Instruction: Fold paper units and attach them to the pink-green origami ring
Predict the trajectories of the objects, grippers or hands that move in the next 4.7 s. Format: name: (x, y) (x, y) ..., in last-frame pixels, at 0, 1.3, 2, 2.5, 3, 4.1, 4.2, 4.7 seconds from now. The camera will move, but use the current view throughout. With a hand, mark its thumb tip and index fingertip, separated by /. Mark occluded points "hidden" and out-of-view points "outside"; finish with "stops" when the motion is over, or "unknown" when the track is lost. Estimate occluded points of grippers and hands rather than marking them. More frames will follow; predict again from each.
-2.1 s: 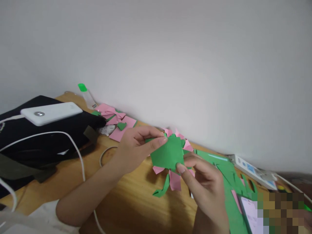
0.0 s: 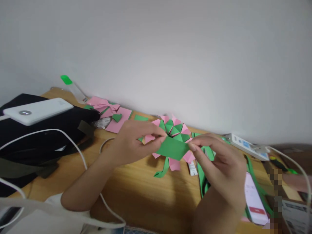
green paper sheet with creases: (172, 148) (163, 148) (168, 147) (178, 142) (171, 130) (173, 145) (173, 144) (173, 148)
left hand: (160, 136)/(164, 143) (158, 141)/(155, 141) (163, 141)/(159, 138) (179, 152)/(179, 133) (166, 135)/(168, 123) (163, 150)/(177, 131) (165, 149)/(177, 130) (174, 143)/(173, 129)
right hand: (191, 145)/(191, 150) (169, 157)/(172, 148) (177, 151)/(176, 161) (179, 146)/(185, 153) (189, 136)/(188, 136) (180, 143)/(181, 141) (179, 143)/(181, 142) (184, 141)/(180, 141)

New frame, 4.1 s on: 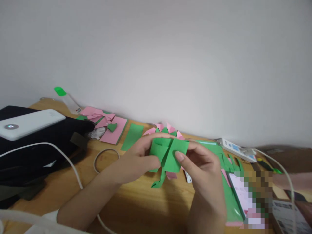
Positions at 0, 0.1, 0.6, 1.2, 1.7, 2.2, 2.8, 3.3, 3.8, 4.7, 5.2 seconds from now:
green paper sheet with creases: (169, 155) (169, 153) (169, 157) (169, 161) (170, 161) (169, 158) (163, 146) (162, 147) (161, 144) (161, 145) (162, 151)
left hand: (160, 160)/(172, 141) (162, 159)/(172, 140) (169, 153)/(168, 139) (168, 151)/(169, 144) (167, 151)/(171, 146) (166, 149)/(170, 145) (164, 138)/(163, 137) (161, 135)/(164, 138) (159, 133)/(159, 137) (160, 137)/(160, 139) (163, 140)/(165, 142)
right hand: (176, 152)/(176, 150) (175, 152)/(176, 151) (179, 150)/(175, 150) (176, 153)/(176, 154) (175, 150)/(176, 149) (174, 148)/(174, 148) (165, 137)/(165, 137) (165, 138)/(163, 137) (169, 137)/(169, 137) (167, 137)/(167, 137) (164, 143)/(162, 146)

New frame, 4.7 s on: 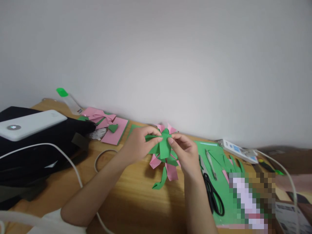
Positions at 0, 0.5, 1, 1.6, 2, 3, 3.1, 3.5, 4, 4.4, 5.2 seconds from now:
green paper sheet with creases: (162, 146) (163, 152) (149, 144) (154, 146) (157, 154) (168, 163) (170, 161) (165, 176) (165, 187) (166, 189) (163, 186)
left hand: (161, 138)/(161, 140) (164, 141)/(166, 143) (153, 127)/(153, 133) (154, 132)/(153, 124) (152, 148)/(152, 143) (162, 165)/(161, 143) (164, 167)/(159, 145) (158, 166)/(162, 164) (163, 176)/(168, 172) (163, 175)/(168, 174) (162, 173)/(167, 172)
right hand: (168, 138)/(168, 138) (165, 144)/(163, 147) (167, 144)/(165, 148) (164, 137)/(166, 128) (157, 191)/(156, 157) (165, 162)/(171, 155) (168, 159)/(173, 156) (162, 176)/(164, 168) (164, 175)/(165, 174) (165, 176)/(165, 175) (167, 176)/(165, 174)

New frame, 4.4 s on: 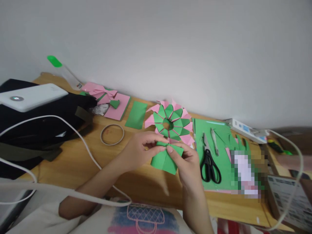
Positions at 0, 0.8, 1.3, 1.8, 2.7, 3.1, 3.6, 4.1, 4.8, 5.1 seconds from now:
green paper sheet with creases: (166, 159) (164, 156) (163, 156) (164, 156) (163, 158) (163, 160) (162, 154) (155, 158) (160, 161) (159, 165)
left hand: (164, 147)/(169, 146) (163, 145)/(168, 144) (163, 145)/(167, 144) (163, 145)/(167, 144) (164, 149)/(166, 147) (164, 150)/(166, 148) (162, 146)/(154, 151) (160, 147)/(158, 149) (161, 148)/(163, 154) (161, 154)/(160, 161)
right hand: (167, 147)/(167, 147) (168, 147)/(167, 146) (167, 148)/(166, 148) (166, 147)/(166, 148) (165, 151)/(164, 151) (165, 151)/(166, 152) (167, 148)/(166, 148) (164, 156)/(164, 163) (168, 154)/(166, 154) (172, 160)/(170, 163)

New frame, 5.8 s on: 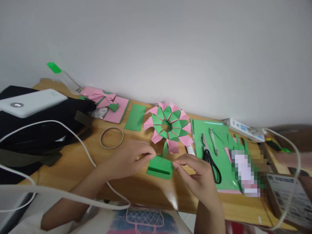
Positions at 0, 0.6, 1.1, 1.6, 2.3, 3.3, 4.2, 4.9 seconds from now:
green paper sheet with creases: (160, 167) (160, 161) (155, 181) (147, 189) (140, 203) (164, 135) (166, 137) (165, 138)
left hand: (152, 154)/(151, 162) (159, 155)/(158, 160) (162, 168)/(161, 175) (153, 175)/(153, 183) (130, 218)/(142, 186) (162, 129)/(160, 129) (164, 134)/(160, 128) (160, 137)/(159, 128)
right hand: (174, 164)/(174, 169) (167, 162)/(165, 162) (159, 175)/(159, 187) (153, 182)/(161, 196) (152, 199)/(152, 211) (175, 135)/(177, 127) (168, 137)/(172, 128) (174, 136)/(174, 130)

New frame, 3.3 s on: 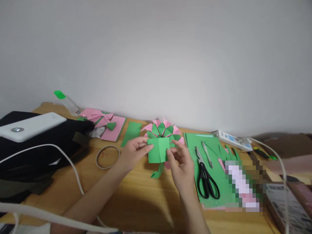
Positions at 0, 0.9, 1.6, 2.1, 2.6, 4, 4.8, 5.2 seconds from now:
green paper sheet with creases: (159, 150) (161, 152) (160, 153) (165, 153) (161, 150) (166, 159) stops
left hand: (156, 145)/(155, 145) (158, 149)/(154, 144) (155, 152)/(153, 144) (153, 154)/(157, 147) (156, 157)/(157, 146) (162, 164)/(163, 163) (156, 154)/(160, 148) (160, 160)/(161, 151)
right hand: (168, 150)/(170, 142) (162, 152)/(166, 143) (167, 151)/(167, 145) (187, 148)/(176, 146) (172, 151)/(172, 142) (161, 167)/(164, 159) (167, 158)/(171, 162) (169, 160)/(172, 163)

